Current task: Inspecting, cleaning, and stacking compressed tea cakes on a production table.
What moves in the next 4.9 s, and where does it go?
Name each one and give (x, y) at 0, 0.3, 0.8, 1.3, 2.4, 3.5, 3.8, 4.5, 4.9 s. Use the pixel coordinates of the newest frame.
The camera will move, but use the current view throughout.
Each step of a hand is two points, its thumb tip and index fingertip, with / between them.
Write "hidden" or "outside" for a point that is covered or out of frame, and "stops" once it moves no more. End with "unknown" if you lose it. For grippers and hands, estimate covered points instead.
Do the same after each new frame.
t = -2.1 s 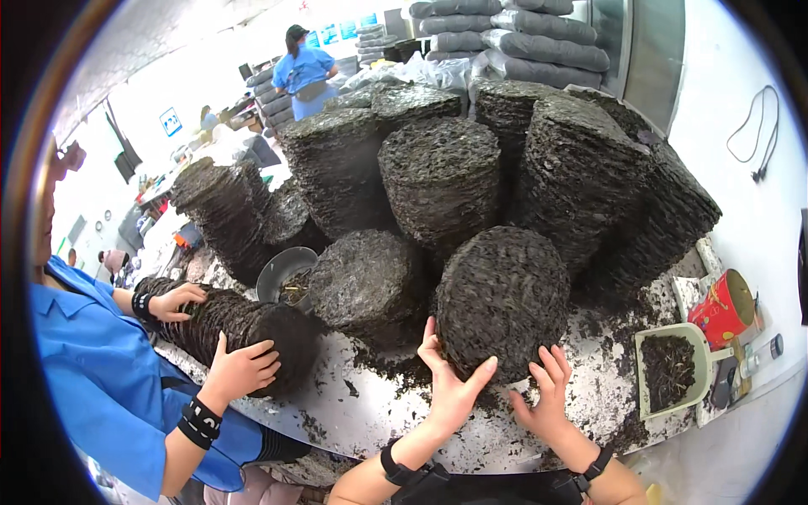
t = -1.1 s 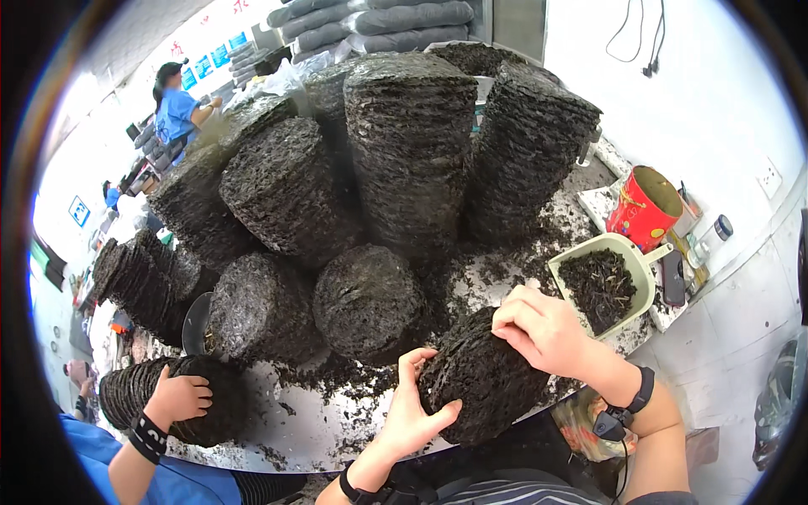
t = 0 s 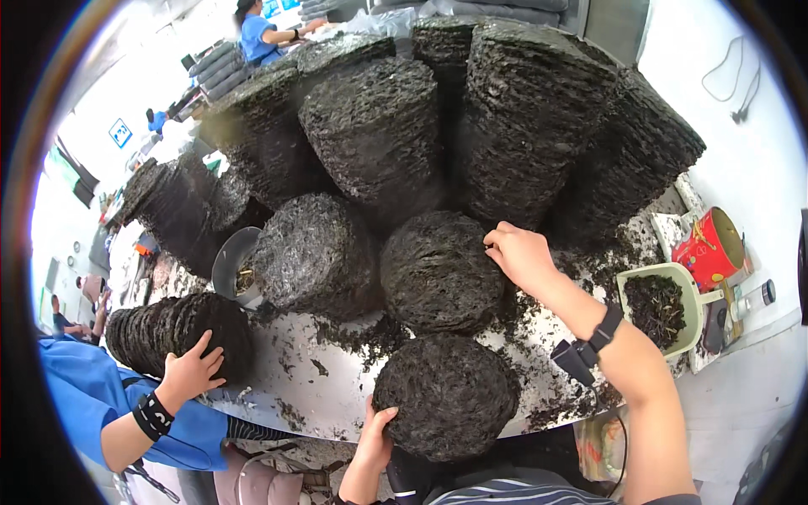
stack of dark round cakes: (446, 395) (440, 397) (438, 397) (436, 406) (498, 384) (482, 381) (487, 386) (494, 386) (496, 384)
left hand: (389, 412)/(390, 396) (385, 411)/(380, 392) (379, 411)/(386, 399) (397, 446)/(385, 417) (499, 442)/(454, 397) (489, 431)/(453, 388) (497, 421)/(459, 391) (496, 414)/(463, 381) (491, 417)/(457, 384)
right hand: (491, 252)/(491, 245) (487, 252)/(490, 247) (631, 299)/(630, 293) (547, 424)/(547, 414) (531, 453)/(536, 388) (521, 413)/(511, 406) (514, 409)/(509, 406) (660, 319)/(647, 311) (553, 439)/(527, 364)

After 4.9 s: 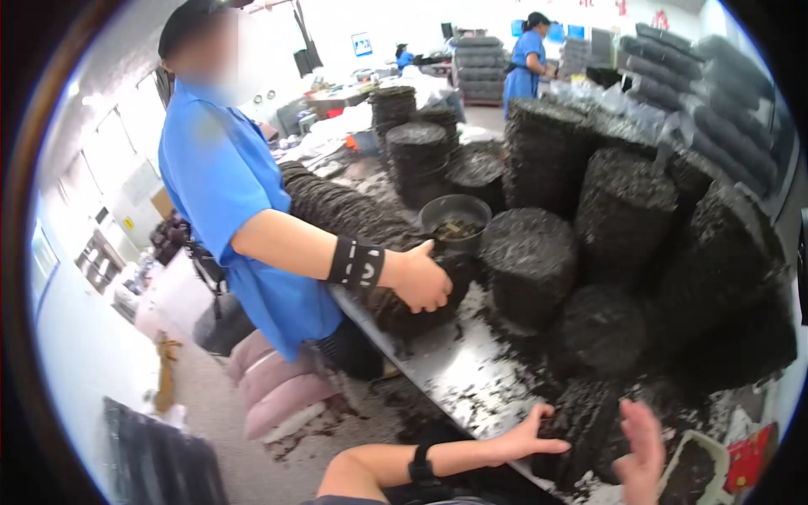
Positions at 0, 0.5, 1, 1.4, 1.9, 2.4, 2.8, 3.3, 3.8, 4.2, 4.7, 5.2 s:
stack of dark round cakes: (583, 429) (574, 419) (544, 424) (546, 424) (533, 427) (552, 430) (550, 424) (556, 431) (565, 444) (571, 460) (573, 462) (582, 474)
thin dark round cake: hidden hidden hidden hidden (600, 427) (653, 430) (653, 430) hidden hidden hidden hidden hidden
thin dark round cake: hidden hidden hidden hidden hidden hidden (649, 416) (684, 422) stops
left hand: (568, 445)/(553, 414) (546, 453)/(549, 415) (508, 453)/(513, 421) (502, 455)/(511, 425) (514, 450)/(518, 426) (520, 461)/(523, 429) (521, 456)/(526, 426) (513, 455)/(520, 425) (519, 460)/(529, 433) (531, 472)/(540, 450) (536, 466)/(541, 451) (549, 475)/(557, 463)
right hand: (620, 465)/(633, 411) (552, 479)/(594, 436) (640, 480)/(653, 471) (577, 487)/(611, 454) (585, 487)/(605, 460) (557, 492)/(599, 445) (610, 476)/(623, 457) (598, 471)/(601, 464) (682, 488)/(684, 484) (649, 428)/(651, 424) (643, 427)/(646, 424) (653, 451)/(657, 438)

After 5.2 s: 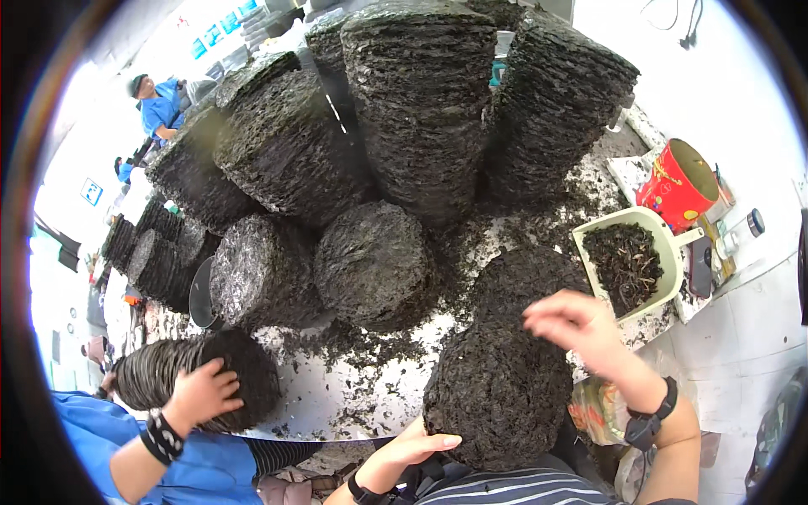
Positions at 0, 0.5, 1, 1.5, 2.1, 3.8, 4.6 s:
stack of dark round cakes: (497, 395) (501, 409) (449, 387) (400, 377) (423, 362) (419, 360) (453, 359)
thin dark round cake: hidden hidden hidden (426, 349) (538, 289) hidden hidden
left hand: (458, 438)/(466, 403) (480, 446)/(476, 398) (411, 439)/(415, 402) (446, 437)/(423, 395) (446, 436)/(424, 391) (415, 431)/(402, 391) (470, 454)/(460, 398)
right hand: (541, 326)/(533, 308) (485, 374)/(490, 368) (630, 296)/(624, 285) (484, 419)/(476, 368) (461, 440)/(455, 374) (577, 337)/(590, 294) (525, 250)/(522, 241)

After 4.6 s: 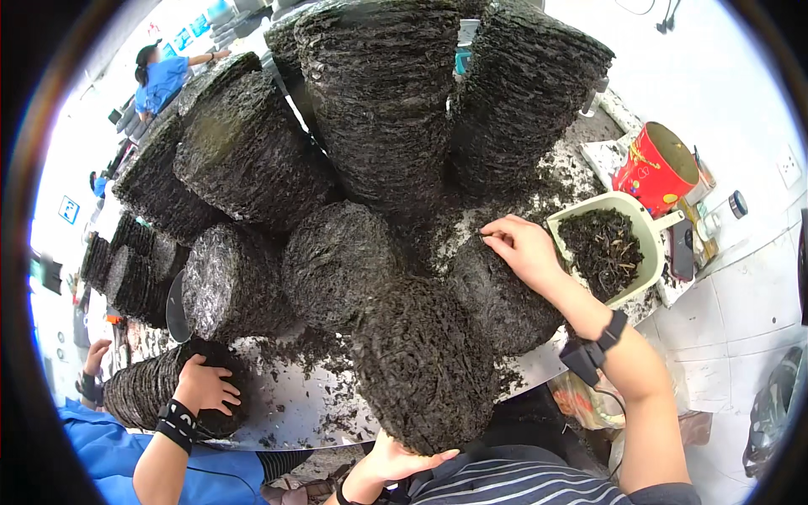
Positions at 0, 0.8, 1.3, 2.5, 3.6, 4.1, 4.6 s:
stack of dark round cakes: (423, 364) (404, 349) (338, 343) (495, 229) (505, 271) (494, 255) (494, 255)
short stack of dark round cakes: (341, 261) (341, 261) (341, 261) (341, 261) (341, 261) (341, 261) (351, 306)
thin dark round cake: hidden hidden (506, 275) (548, 245) hidden hidden hidden
left hand: (450, 457)/(434, 403) (455, 438)/(446, 396) (336, 409)/(320, 376) (444, 265)/(459, 251) (460, 287)/(452, 275) (387, 308)/(351, 273) (351, 350)/(312, 328)
right hand: (490, 245)/(486, 235) (469, 434)/(463, 343) (576, 303)/(568, 293) (560, 288)/(557, 281) (611, 270)/(614, 248) (509, 339)/(508, 295) (421, 386)/(398, 349)

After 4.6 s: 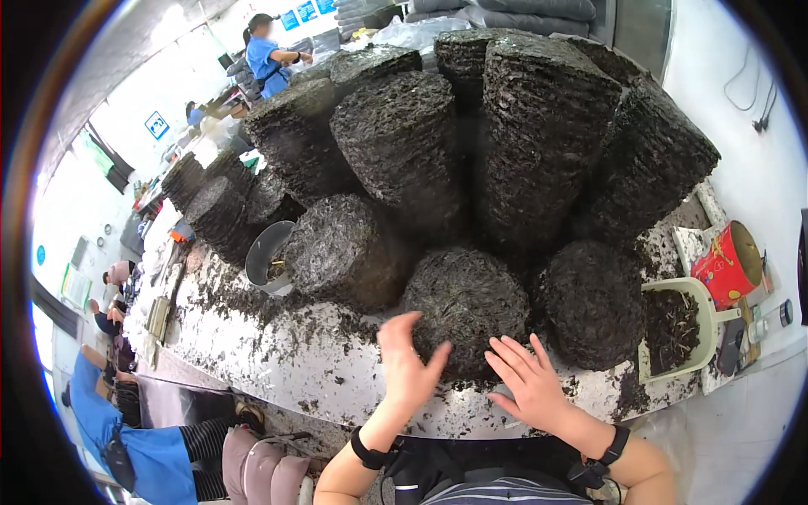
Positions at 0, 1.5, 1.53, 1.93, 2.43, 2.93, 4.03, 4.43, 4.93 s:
short stack of dark round cakes: (463, 309) (485, 339) (483, 340) (464, 328) (479, 336) (490, 342) (475, 343) (467, 293) (599, 263)
thin dark round cake: hidden hidden hidden hidden hidden hidden (614, 293) (633, 324) (633, 324)
left hand: (445, 347)/(417, 317) (493, 418)/(475, 378) (493, 418)/(474, 376) (446, 389)/(428, 361) (484, 413)/(468, 373) (492, 421)/(478, 370) (479, 423)/(466, 383) (480, 371)/(464, 337) (586, 294)/(581, 282)
right hand: (495, 399)/(492, 359) (500, 417)/(514, 356) (498, 416)/(511, 356) (670, 338)/(668, 320) (502, 414)/(510, 367) (516, 416)/(519, 366) (664, 341)/(646, 340) (647, 341)/(650, 330) (599, 355)/(604, 351)

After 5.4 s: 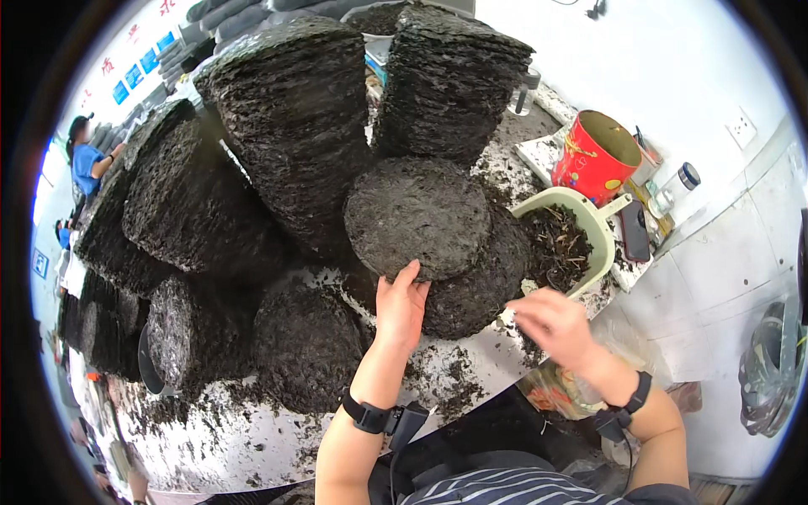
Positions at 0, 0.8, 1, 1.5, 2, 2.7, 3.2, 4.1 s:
short stack of dark round cakes: (418, 218) (428, 218) (424, 217) (426, 218) (497, 236) (444, 255) (442, 257) (429, 272)
left hand: (413, 262)/(403, 254) (427, 258)/(409, 257) (429, 258)/(417, 255) (428, 258)/(420, 251) (434, 301)/(448, 246) (428, 286)/(375, 267) (445, 285)/(384, 268) (314, 379)/(302, 356)
right hand: (520, 319)/(515, 307) (511, 308)/(514, 304) (525, 308)/(524, 301) (502, 318)/(502, 310) (571, 288)/(572, 272) (516, 213)/(506, 207) (470, 271)/(473, 270) (371, 388)/(368, 387)

